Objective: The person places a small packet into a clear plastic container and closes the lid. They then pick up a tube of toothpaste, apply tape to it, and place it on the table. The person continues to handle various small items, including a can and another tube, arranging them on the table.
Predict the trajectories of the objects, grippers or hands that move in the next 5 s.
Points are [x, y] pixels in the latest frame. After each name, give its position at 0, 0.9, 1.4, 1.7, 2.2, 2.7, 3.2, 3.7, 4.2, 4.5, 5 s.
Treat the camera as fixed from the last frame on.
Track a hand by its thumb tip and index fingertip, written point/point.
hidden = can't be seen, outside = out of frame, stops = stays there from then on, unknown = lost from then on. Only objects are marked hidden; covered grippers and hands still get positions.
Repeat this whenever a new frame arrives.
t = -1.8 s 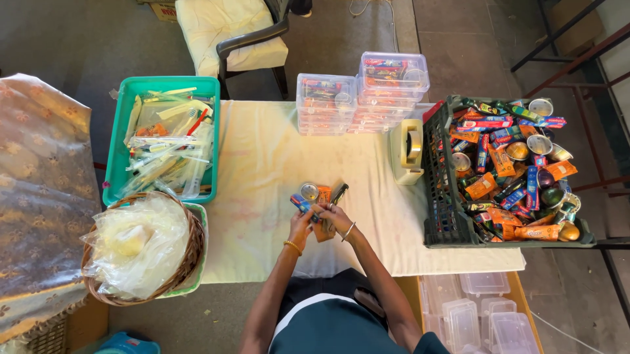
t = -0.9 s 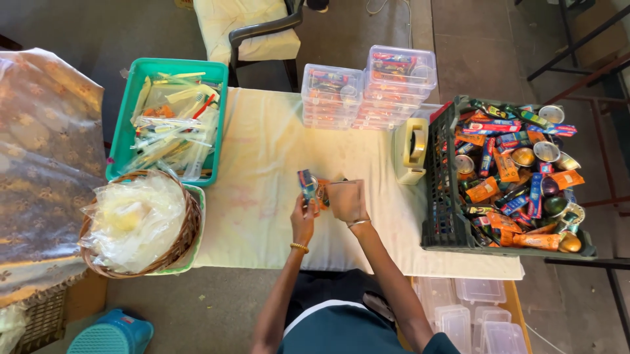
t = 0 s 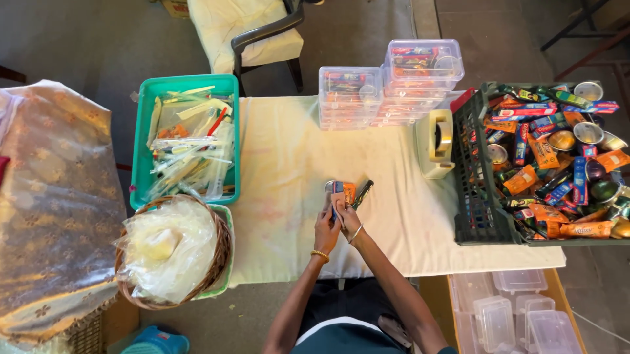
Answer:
small blue and red toothpaste box: [337, 197] [343, 209] [341, 210] [341, 196] [341, 211] [337, 218] [344, 212] [352, 199] [355, 216] stops
flat brown cardboard-like piece: [339, 205] [353, 197] [353, 198] [340, 207] [349, 204] [356, 206] [361, 204] [361, 208] [360, 205] [367, 204] [371, 202]
left hand: [340, 218]/[334, 205] [346, 218]/[343, 203] [342, 216]/[335, 207] [333, 218]/[329, 207] [335, 219]/[333, 214] [336, 221]/[336, 212] [336, 207]/[341, 211] [343, 215]/[343, 202] [357, 225]/[355, 212] [348, 216]/[345, 208] [343, 214]/[339, 210]
right hand: [340, 200]/[332, 202] [360, 180]/[348, 186] [366, 184]/[355, 187] [336, 197]/[339, 192] [359, 191]/[349, 192] [360, 194]/[360, 192] [359, 189]/[355, 190] [386, 193]/[356, 185] [358, 189]/[357, 194] [374, 184]/[364, 191] [372, 184]/[365, 190]

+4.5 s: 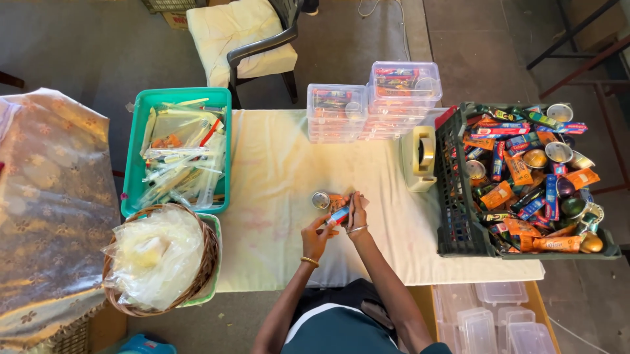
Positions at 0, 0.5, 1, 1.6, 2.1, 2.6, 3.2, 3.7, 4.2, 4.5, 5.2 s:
small blue and red toothpaste box: [336, 217] [340, 217] [337, 216] [333, 214] [337, 212] [337, 206] [343, 207] [343, 212] [321, 207] stops
flat brown cardboard-like piece: [352, 209] [357, 208] [355, 210] [348, 212] [345, 201] [340, 205] [357, 204] [361, 204] [333, 214] stops
left hand: [333, 222]/[331, 213] [329, 219]/[326, 216] [333, 226]/[328, 213] [323, 213]/[323, 207] [344, 222]/[334, 213] [338, 226]/[330, 217] [331, 215]/[333, 222] [328, 211]/[336, 228] [316, 205]/[309, 194] [324, 210]/[318, 198] [327, 216]/[322, 208]
right hand: [359, 190]/[350, 197] [357, 190]/[351, 196] [356, 193]/[354, 195] [344, 194]/[342, 196] [347, 190]/[335, 195] [336, 194]/[332, 204] [369, 191]/[354, 195] [368, 189]/[356, 196] [324, 220]/[329, 210] [323, 228]/[332, 212] [327, 225]/[332, 216]

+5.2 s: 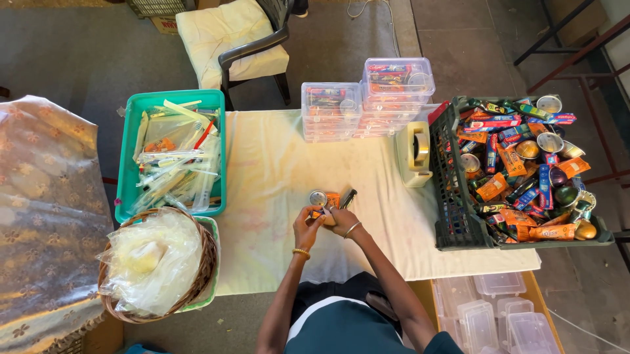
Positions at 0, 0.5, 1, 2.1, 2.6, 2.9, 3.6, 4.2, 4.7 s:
small blue and red toothpaste box: [321, 211] [320, 215] [327, 209] [305, 207] [308, 199] [311, 199] [329, 184] [325, 193] [331, 208]
flat brown cardboard-like piece: [329, 218] [335, 204] [342, 200] [334, 202] [310, 206] [311, 207] [326, 196] [322, 204] [340, 194]
left hand: [324, 215]/[319, 208] [311, 210]/[313, 213] [314, 207]/[317, 212] [311, 207]/[314, 202] [310, 209]/[313, 215] [305, 211]/[310, 211] [324, 199]/[329, 194] [310, 201]/[319, 196] [329, 211]/[333, 204]
right hand: [324, 225]/[329, 215] [325, 212]/[333, 189] [349, 190]/[345, 189] [333, 196]/[335, 193] [310, 212]/[306, 196] [310, 218]/[302, 204] [326, 202]/[325, 185] [320, 208]/[316, 201] [338, 195]/[339, 187]

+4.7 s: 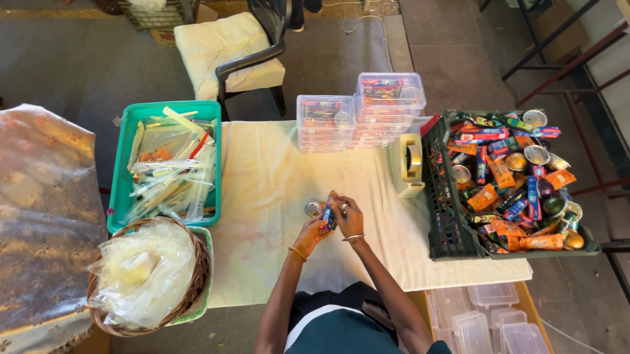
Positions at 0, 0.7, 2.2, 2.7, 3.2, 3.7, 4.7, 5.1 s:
small blue and red toothpaste box: [327, 216] [319, 220] [318, 208] [316, 215] [316, 217] [325, 211] [327, 194] [336, 205]
flat brown cardboard-like piece: [336, 203] [325, 204] [312, 220] [335, 196] [333, 206] [345, 204] [344, 199] [340, 206]
left hand: [325, 220]/[329, 213] [313, 211]/[322, 209] [296, 206]/[316, 203] [316, 218]/[316, 209] [322, 218]/[321, 212] [323, 220]/[320, 207] [325, 211]/[317, 196] [334, 226]/[332, 209]
right hand: [334, 204]/[335, 196] [323, 207]/[325, 200] [309, 229]/[303, 222] [343, 199]/[342, 193] [329, 207]/[325, 201] [353, 194]/[345, 195] [363, 196]/[343, 187] [348, 195]/[334, 192]

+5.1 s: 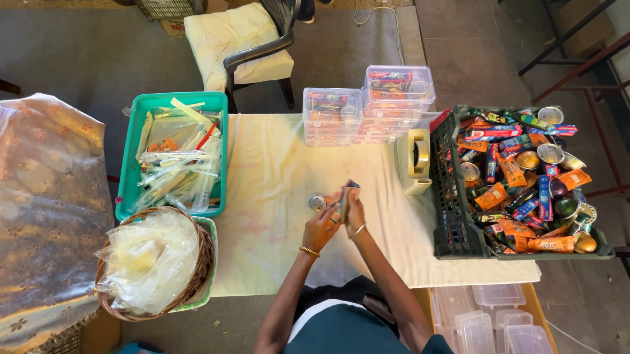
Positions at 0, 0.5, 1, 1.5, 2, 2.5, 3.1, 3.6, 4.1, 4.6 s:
small blue and red toothpaste box: [342, 201] [342, 210] [338, 204] [337, 193] [323, 215] [303, 216] [277, 207] stops
flat brown cardboard-like piece: [345, 202] [356, 203] [348, 202] [337, 207] [343, 207] [337, 215] [360, 199] [327, 203] [326, 199] [332, 197]
left hand: [339, 221]/[338, 205] [336, 219]/[334, 210] [333, 215]/[337, 222] [322, 210]/[323, 221] [303, 209]/[303, 206] [297, 214]/[294, 210] [321, 216]/[324, 198] [321, 205]/[328, 210] [315, 199]/[331, 201] [321, 203]/[335, 200]
right hand: [354, 191]/[339, 188] [365, 191]/[349, 195] [349, 192]/[342, 192] [334, 201]/[328, 199] [340, 199]/[336, 212] [332, 212]/[339, 222] [393, 195]/[361, 184] [324, 213]/[322, 196] [331, 205]/[332, 188] [336, 198]/[331, 191]

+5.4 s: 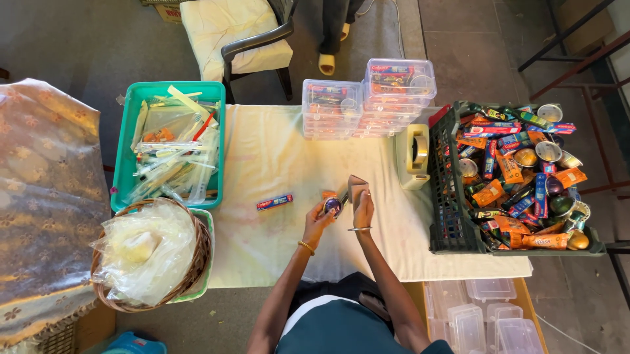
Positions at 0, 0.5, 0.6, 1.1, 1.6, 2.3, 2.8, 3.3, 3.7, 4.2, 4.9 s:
flat brown cardboard-like piece: [356, 190] [322, 206] [329, 197] [334, 197] [336, 201] [327, 202] [336, 203] [339, 207] [341, 208] [341, 210] [333, 197]
left hand: [333, 210]/[333, 200] [328, 214]/[327, 209] [332, 215]/[330, 205] [328, 207]/[322, 196] [327, 208]/[320, 200] [335, 211]/[330, 204] [328, 205]/[324, 202] [332, 210]/[330, 204] [333, 211]/[328, 202] [334, 207]/[327, 191] [329, 201]/[326, 188]
right hand: [365, 191]/[355, 183] [323, 211]/[319, 201] [331, 204]/[329, 203] [340, 195]/[333, 201] [335, 195]/[330, 198] [330, 201]/[325, 193] [338, 198]/[334, 198] [340, 198]/[337, 198] [341, 198]/[336, 198] [340, 199]/[336, 198] [337, 195]/[333, 185]

